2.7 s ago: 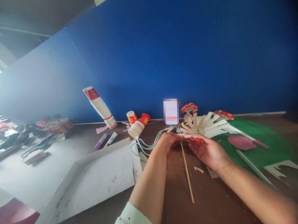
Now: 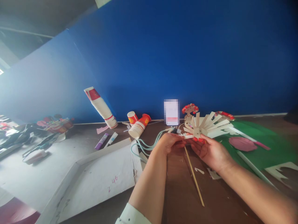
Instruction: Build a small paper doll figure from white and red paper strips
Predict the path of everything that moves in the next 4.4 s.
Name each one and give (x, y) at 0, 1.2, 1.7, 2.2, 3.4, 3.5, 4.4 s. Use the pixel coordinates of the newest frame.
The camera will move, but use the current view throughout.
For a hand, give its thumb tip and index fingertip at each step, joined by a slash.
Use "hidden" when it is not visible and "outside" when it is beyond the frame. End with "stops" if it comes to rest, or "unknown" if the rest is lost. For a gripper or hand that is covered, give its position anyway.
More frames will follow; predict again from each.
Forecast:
white and red fringed paper cup doll: (203, 129) (208, 131) (212, 134) (212, 133) (211, 133) (211, 133) (209, 132)
thin wooden stick: (194, 176) (199, 171) (203, 175) (201, 175) (206, 175) stops
left hand: (184, 137)/(185, 138) (185, 136)/(183, 136) (193, 138)/(188, 139) (192, 139)/(190, 140) (184, 136)/(185, 138) (184, 135)/(185, 138) (187, 138)/(185, 139)
right hand: (198, 136)/(195, 132) (194, 134)/(191, 130) (188, 139)/(191, 139) (190, 138)/(190, 140) unknown

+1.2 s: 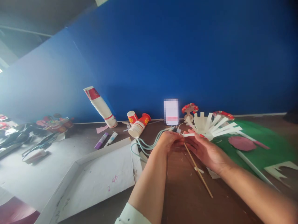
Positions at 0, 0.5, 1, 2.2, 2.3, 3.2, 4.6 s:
thin wooden stick: (198, 170) (203, 174) (201, 174) (206, 175) (206, 175) (206, 175) (211, 179)
left hand: (184, 135)/(183, 135) (193, 138)/(188, 138) (192, 139)/(190, 139) (184, 135)/(184, 137) (184, 135)/(184, 138) (186, 138)/(185, 139) (189, 139)/(189, 142)
right hand: (194, 133)/(191, 130) (188, 138)/(191, 138) (189, 137)/(190, 139) unknown

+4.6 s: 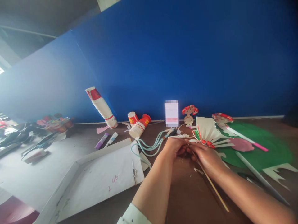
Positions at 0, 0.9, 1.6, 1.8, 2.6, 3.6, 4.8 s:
white and red fringed paper cup doll: (208, 135) (208, 135) (206, 132) stops
thin wooden stick: (210, 180) (189, 174) (185, 170) (186, 170) (182, 167) (187, 170) (189, 171)
left hand: (189, 140)/(188, 143) (188, 140)/(184, 145) (187, 137)/(183, 142) (186, 137)/(183, 141) (183, 135)/(181, 139) (184, 136)/(183, 139) (183, 137)/(183, 140)
right hand: (188, 144)/(188, 145) (182, 148)/(181, 147) (189, 144)/(187, 139) (191, 145)/(189, 138) (200, 137)/(195, 135) (197, 140)/(195, 134) (199, 138)/(197, 134)

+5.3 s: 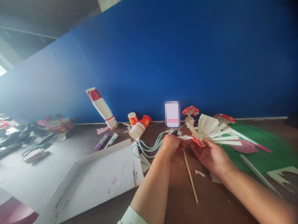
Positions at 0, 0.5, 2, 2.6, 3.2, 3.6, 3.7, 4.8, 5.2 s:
thin wooden stick: (190, 174) (186, 173) (181, 171) (181, 171) (182, 170) (184, 171) (184, 171) (193, 174) (192, 175)

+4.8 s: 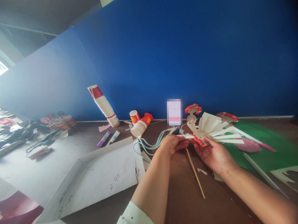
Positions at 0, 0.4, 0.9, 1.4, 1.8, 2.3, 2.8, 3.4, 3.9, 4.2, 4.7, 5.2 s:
thin wooden stick: (195, 172) (194, 172) (192, 173) (188, 172) (189, 171) (191, 171) (196, 173) (196, 174) (194, 174) (194, 174) stops

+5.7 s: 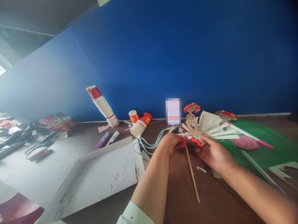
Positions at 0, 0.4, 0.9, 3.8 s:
thin wooden stick: (192, 172) (193, 173) (196, 173) (200, 174)

